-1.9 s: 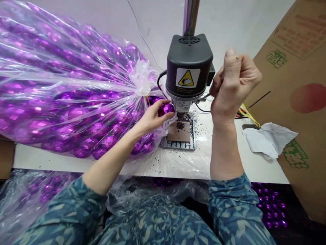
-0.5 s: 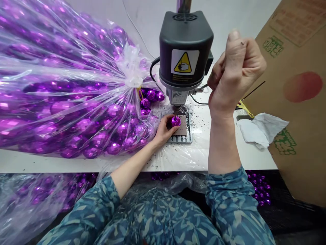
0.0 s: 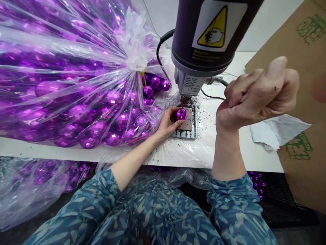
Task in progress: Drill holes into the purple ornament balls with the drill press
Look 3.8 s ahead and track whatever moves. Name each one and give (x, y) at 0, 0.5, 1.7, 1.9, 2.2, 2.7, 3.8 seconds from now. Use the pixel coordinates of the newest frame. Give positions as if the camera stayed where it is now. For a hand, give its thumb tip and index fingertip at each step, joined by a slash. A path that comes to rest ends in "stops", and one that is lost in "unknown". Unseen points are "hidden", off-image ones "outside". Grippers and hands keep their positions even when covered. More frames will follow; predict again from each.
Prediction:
purple faceted ornament ball: hidden hidden hidden hidden (152, 82) (174, 118) (176, 110)
drill press lever with red knob: (250, 95) (233, 112) (275, 28) (278, 23) (276, 26) (276, 26) (276, 30)
left hand: (185, 120)/(179, 109) (185, 120)/(179, 109) (161, 169)/(172, 169) (162, 106)/(169, 104) (162, 93)/(161, 91) (170, 110)/(172, 105) (180, 114)/(172, 107)
right hand: (267, 63)/(255, 100) (248, 92)/(243, 116) outside/(286, 8) outside/(286, 7) outside/(291, 5) outside/(288, 8) outside/(294, 6)

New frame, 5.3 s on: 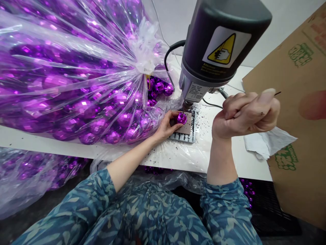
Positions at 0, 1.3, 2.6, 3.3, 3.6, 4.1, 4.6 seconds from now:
purple faceted ornament ball: hidden hidden (165, 98) (185, 148) (183, 133) (180, 126) (174, 115)
drill press lever with red knob: (242, 111) (272, 69) (270, 71) (274, 79) (272, 78) stops
left hand: (185, 125)/(180, 116) (155, 185)/(164, 181) (163, 96)/(169, 86) (184, 138)/(190, 135) (181, 127)/(183, 121) (179, 121)/(180, 117) (176, 114)/(172, 106)
right hand: (262, 96)/(244, 115) outside/(276, 63) (312, 11)/(268, 69) (316, 6)/(269, 67) unknown

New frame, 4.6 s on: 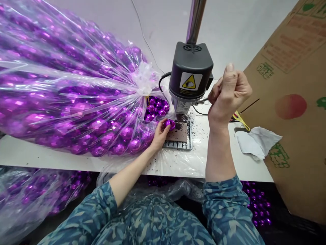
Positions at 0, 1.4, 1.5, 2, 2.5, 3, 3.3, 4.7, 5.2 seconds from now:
purple faceted ornament ball: (170, 125) (177, 128) (178, 129) (178, 128) (178, 129) (178, 129) (177, 129) hidden hidden
large clear bag of purple ornaments: (74, 85) (74, 85) (74, 85) (74, 85) (74, 85) (74, 85) (74, 85) (74, 85) (72, 96)
drill press lever with red knob: (225, 93) (224, 94) (224, 94) (221, 102) (216, 116) (212, 121) (210, 123) (226, 91) (228, 77)
left hand: (171, 125)/(168, 119) (180, 133)/(176, 123) (180, 134)/(177, 123) (179, 134)/(177, 123) (180, 134)/(177, 123) (179, 135)/(176, 123) (180, 135)/(176, 123) (137, 171)/(137, 166) (124, 143)/(109, 131)
right hand: (236, 59)/(225, 90) (233, 69)/(225, 94) (233, 69)/(225, 94) (229, 80)/(220, 104) (221, 101)/(220, 121) (215, 113)/(215, 126) (212, 116)/(214, 129) (230, 59)/(224, 84) unknown

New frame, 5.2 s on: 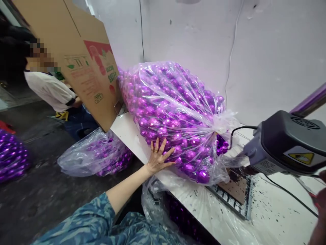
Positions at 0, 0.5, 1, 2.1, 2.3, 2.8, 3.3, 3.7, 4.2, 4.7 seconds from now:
purple faceted ornament ball: hidden hidden hidden hidden hidden hidden (261, 225) (287, 238) (281, 229) (288, 237)
large clear bag of purple ornaments: (173, 119) (165, 114) (157, 107) (163, 100) (164, 101) (165, 105) (173, 110) (177, 116) (175, 110) (176, 111)
left hand: (174, 162)/(174, 148) (170, 157)/(171, 147) (169, 156)/(168, 142) (169, 148)/(170, 136) (171, 146)/(172, 134) (168, 156)/(171, 148) (216, 201)/(227, 189) (212, 190)/(217, 180) (211, 178)/(222, 173) (210, 168)/(218, 161)

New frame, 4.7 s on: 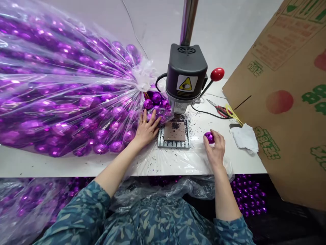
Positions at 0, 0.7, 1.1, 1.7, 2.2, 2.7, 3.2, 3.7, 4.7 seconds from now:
purple faceted ornament ball: (209, 138) (177, 143) (164, 130) (170, 126) (172, 125) (174, 128) stops
large clear bag of purple ornaments: (74, 87) (80, 95) stops
drill press lever with red knob: (216, 75) (216, 75) (216, 75) (217, 73) (216, 73) (215, 74) (217, 73) (209, 99) (208, 120)
left hand: (158, 129)/(162, 118) (179, 143)/(179, 134) (167, 131)/(166, 123) (171, 129)/(168, 121) (172, 128)/(170, 120) (175, 132)/(172, 123) stops
right hand: (205, 138)/(210, 130) (177, 155)/(184, 140) (224, 68)/(225, 66) (214, 40)/(209, 65) (213, 41)/(212, 65) (214, 47)/(210, 69) (217, 46)/(213, 68) (218, 75)/(214, 101) (206, 111)/(209, 126)

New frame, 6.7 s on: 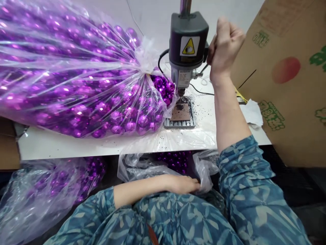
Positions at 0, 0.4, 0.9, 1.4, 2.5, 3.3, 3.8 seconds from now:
purple faceted ornament ball: hidden hidden (164, 106) (187, 128) (174, 111) (173, 109) (167, 97)
drill press lever with red knob: (219, 49) (222, 46) (222, 45) (224, 44) stops
left hand: (203, 203)/(200, 193) (173, 117)/(172, 114) (165, 111)/(168, 107) (184, 126)/(189, 121) (176, 115)/(178, 111) (170, 105)/(172, 105) (162, 93)/(166, 93)
right hand: (222, 17)/(217, 43) outside/(215, 47) (237, 1)/(215, 48) outside/(217, 48) outside/(218, 48) outside/(221, 48) outside/(220, 48)

